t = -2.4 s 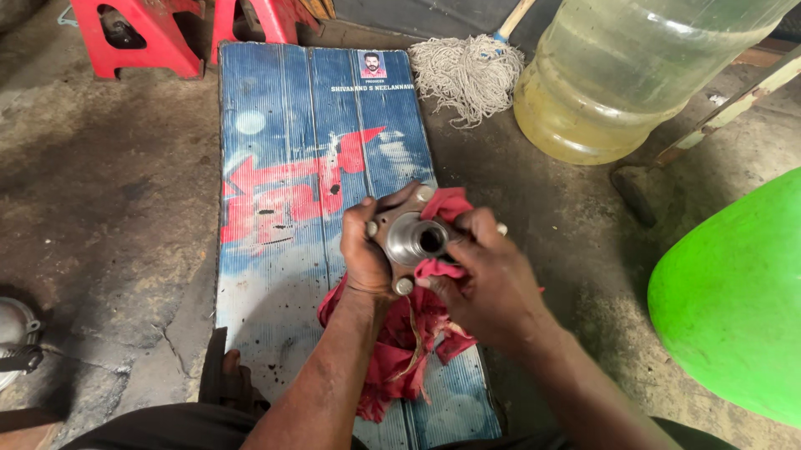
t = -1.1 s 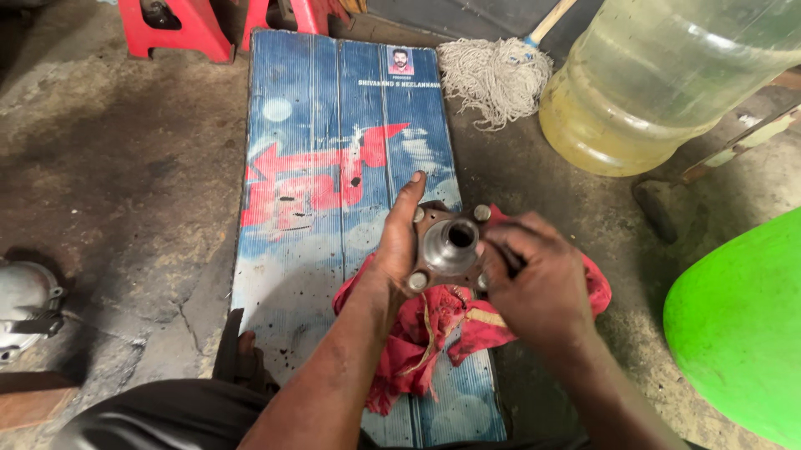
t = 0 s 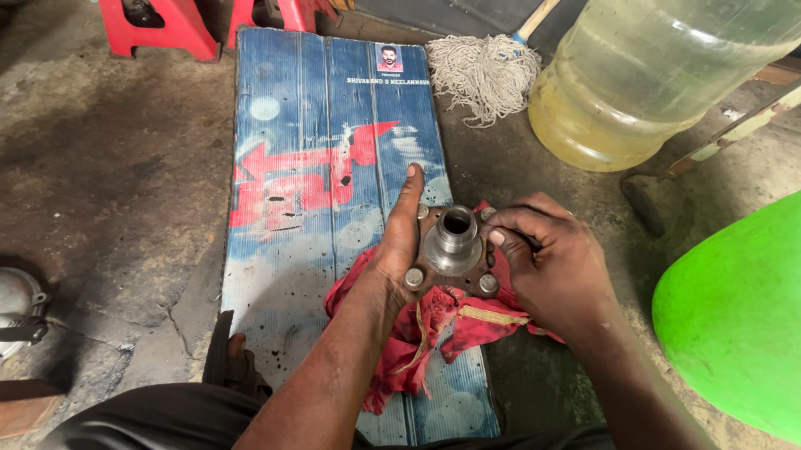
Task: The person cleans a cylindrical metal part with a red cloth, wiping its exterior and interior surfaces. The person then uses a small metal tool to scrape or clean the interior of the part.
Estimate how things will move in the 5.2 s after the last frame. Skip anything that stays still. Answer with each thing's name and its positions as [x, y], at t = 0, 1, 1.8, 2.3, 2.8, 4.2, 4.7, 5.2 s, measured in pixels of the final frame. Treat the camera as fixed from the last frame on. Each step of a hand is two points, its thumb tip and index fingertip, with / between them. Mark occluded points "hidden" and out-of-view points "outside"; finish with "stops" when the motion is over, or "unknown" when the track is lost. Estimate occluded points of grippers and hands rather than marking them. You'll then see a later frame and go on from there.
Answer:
flanged metal wheel hub: [452, 247] [440, 243] [434, 245] [434, 251] [434, 265] [430, 218] [428, 215] [424, 215]
left hand: [407, 168]/[470, 214] [401, 178]/[434, 207] [403, 183]/[430, 205] [410, 188]/[430, 216] [428, 198]/[442, 223] [377, 196]/[412, 170] [374, 195]/[413, 167] [369, 189]/[411, 162]
right hand: [497, 236]/[491, 230] [481, 241]/[478, 238] [466, 248]/[473, 243] [469, 254]/[470, 243] [460, 253]/[458, 242] [454, 235]/[450, 231] [459, 233]/[460, 225] [465, 223]/[467, 219]

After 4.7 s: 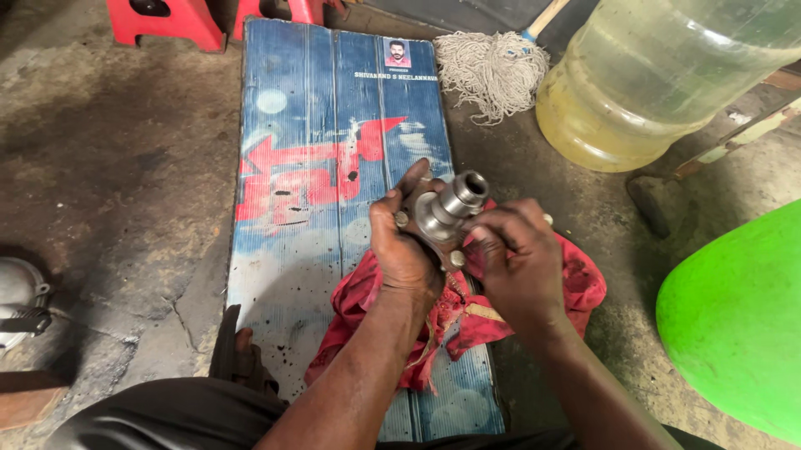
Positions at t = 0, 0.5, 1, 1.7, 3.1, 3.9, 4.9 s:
left hand: [388, 191]/[426, 164] [383, 186]/[425, 159] [378, 184]/[430, 160] [378, 184]/[428, 160] [367, 180]/[425, 159] [372, 182]/[422, 154] [373, 188]/[409, 149]
right hand: [474, 232]/[475, 224] [481, 222]/[482, 218] [471, 228]/[471, 221] [467, 234]/[462, 224] [487, 223]/[484, 215] [472, 224]/[462, 220] [461, 226]/[457, 229]

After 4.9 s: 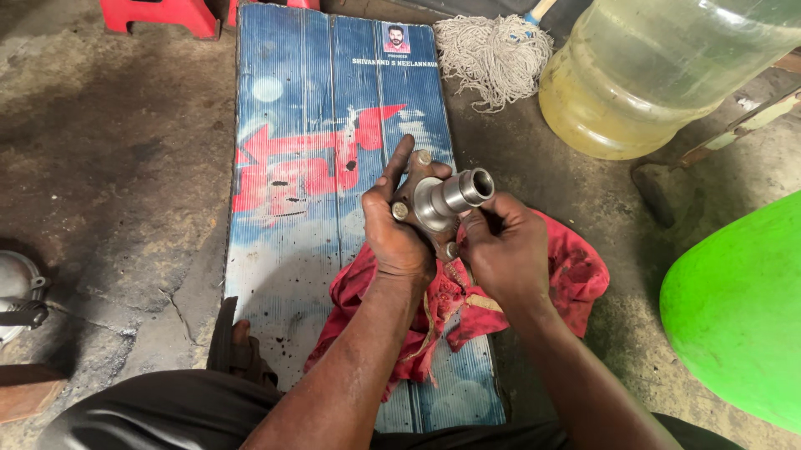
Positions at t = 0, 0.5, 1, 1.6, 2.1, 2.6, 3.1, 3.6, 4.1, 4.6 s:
left hand: [372, 178]/[409, 137] [378, 180]/[418, 144] [379, 177]/[421, 146] [381, 182]/[422, 148] [380, 186]/[423, 153] [378, 183]/[421, 149] [386, 179]/[432, 149] [382, 181]/[427, 148] [378, 177]/[415, 141] [391, 154]/[421, 152]
right hand: [463, 217]/[459, 220] [463, 214]/[460, 212] [466, 214]/[468, 216] [458, 216]/[459, 213] [455, 217]/[460, 214] [453, 223]/[455, 216] [470, 213]/[476, 215] [470, 218]/[468, 212] [462, 220]/[460, 215] [503, 203]/[502, 191]

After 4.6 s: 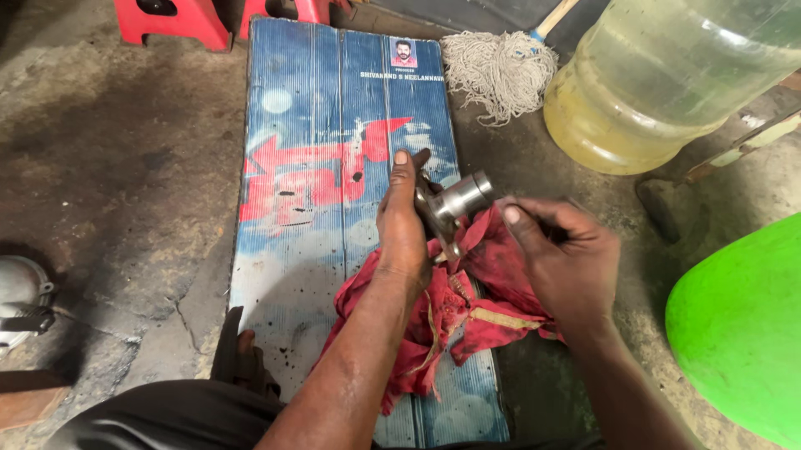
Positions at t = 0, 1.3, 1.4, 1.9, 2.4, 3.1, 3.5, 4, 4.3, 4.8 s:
flanged metal wheel hub: [451, 209] [457, 228] [457, 231] [471, 251] [467, 250] [469, 241] [451, 228] [455, 227] [476, 227] [488, 236]
dark blue sandpaper piece: hidden [479, 253] [475, 254] hidden hidden [469, 370] [481, 324] [498, 261] [486, 253] [492, 263]
left hand: [397, 164]/[427, 162] [467, 181]/[472, 168] [464, 186]/[473, 168] [463, 207]/[494, 180] [446, 210]/[487, 180] [451, 209]/[479, 173] [423, 190]/[448, 162] [428, 194]/[455, 166] [462, 212]/[487, 184] [473, 224]/[499, 197]
right hand: [507, 214]/[507, 202] [480, 260]/[471, 240] [480, 241]/[468, 236] [478, 235]/[464, 242] [479, 238]/[460, 246] [476, 299]/[491, 240] [463, 389]/[462, 333] [505, 262]/[491, 243] [485, 241]/[501, 224] [464, 275]/[481, 251]

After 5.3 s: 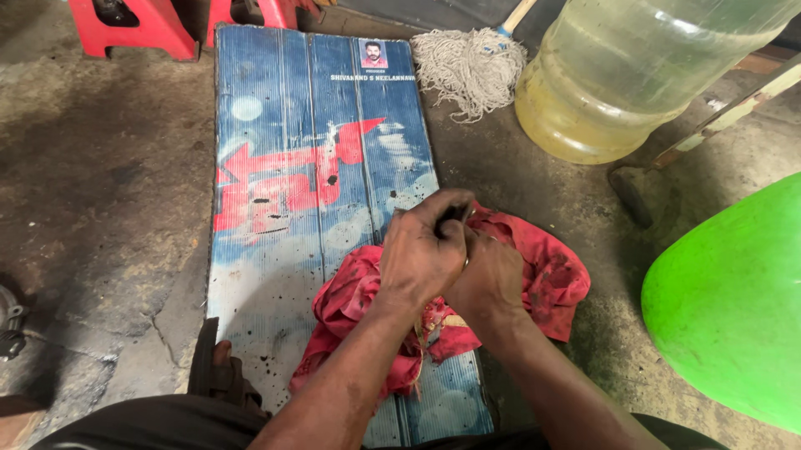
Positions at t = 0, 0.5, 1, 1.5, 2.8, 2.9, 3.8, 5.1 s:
flanged metal wheel hub: [463, 234] [459, 236] [471, 261] [473, 267] [471, 255] [470, 247] [471, 235] [475, 271]
left hand: [453, 223]/[471, 192] [436, 229]/[466, 195] [449, 253]/[492, 216] [442, 252]/[490, 217] [454, 246]/[485, 225] [451, 236]/[476, 220] [479, 229]/[480, 216] [445, 241]/[486, 235]
right hand: [441, 257]/[455, 246] [416, 263]/[427, 259] [430, 288]/[429, 285] [437, 292]/[435, 296] [426, 294]/[427, 295] [432, 276]/[445, 279] [435, 260]/[443, 252] [446, 290]/[443, 306]

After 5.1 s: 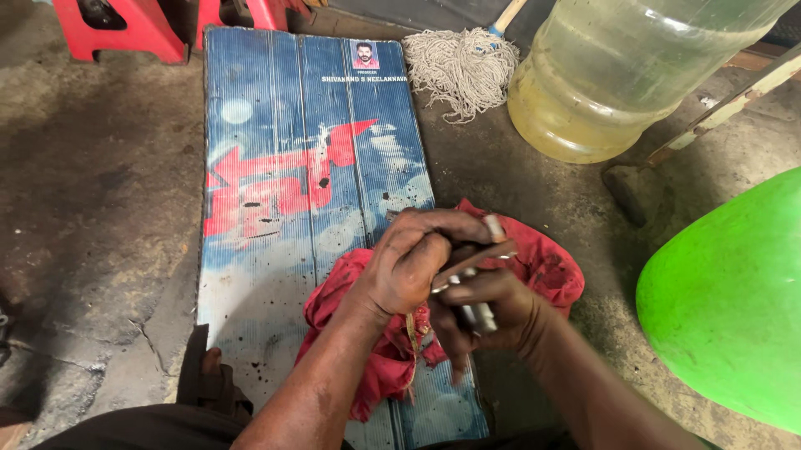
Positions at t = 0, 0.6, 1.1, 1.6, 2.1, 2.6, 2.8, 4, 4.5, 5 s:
flanged metal wheel hub: [471, 274] [459, 266] [444, 252] [446, 232] [431, 230] [425, 224] [420, 217] [436, 236] [428, 227] [433, 242]
dark blue sandpaper piece: hidden hidden hidden [446, 252] [495, 231] [452, 248] [438, 244] hidden [443, 252] hidden
left hand: [440, 244]/[481, 237] [435, 240]/[469, 230] [422, 225]/[456, 220] [420, 220]/[451, 212] [391, 208]/[426, 195] [387, 201]/[423, 193] [384, 198]/[420, 190] [396, 213]/[414, 194] [389, 213]/[408, 191] [390, 220]/[408, 196]
right hand: [441, 293]/[438, 309] [431, 285]/[430, 289] [414, 281]/[428, 290] [415, 260]/[428, 259] [461, 228]/[476, 224] [443, 243]/[446, 229] [428, 259]/[439, 229] [436, 240]/[430, 238] [425, 246]/[440, 236] [437, 238]/[423, 248]

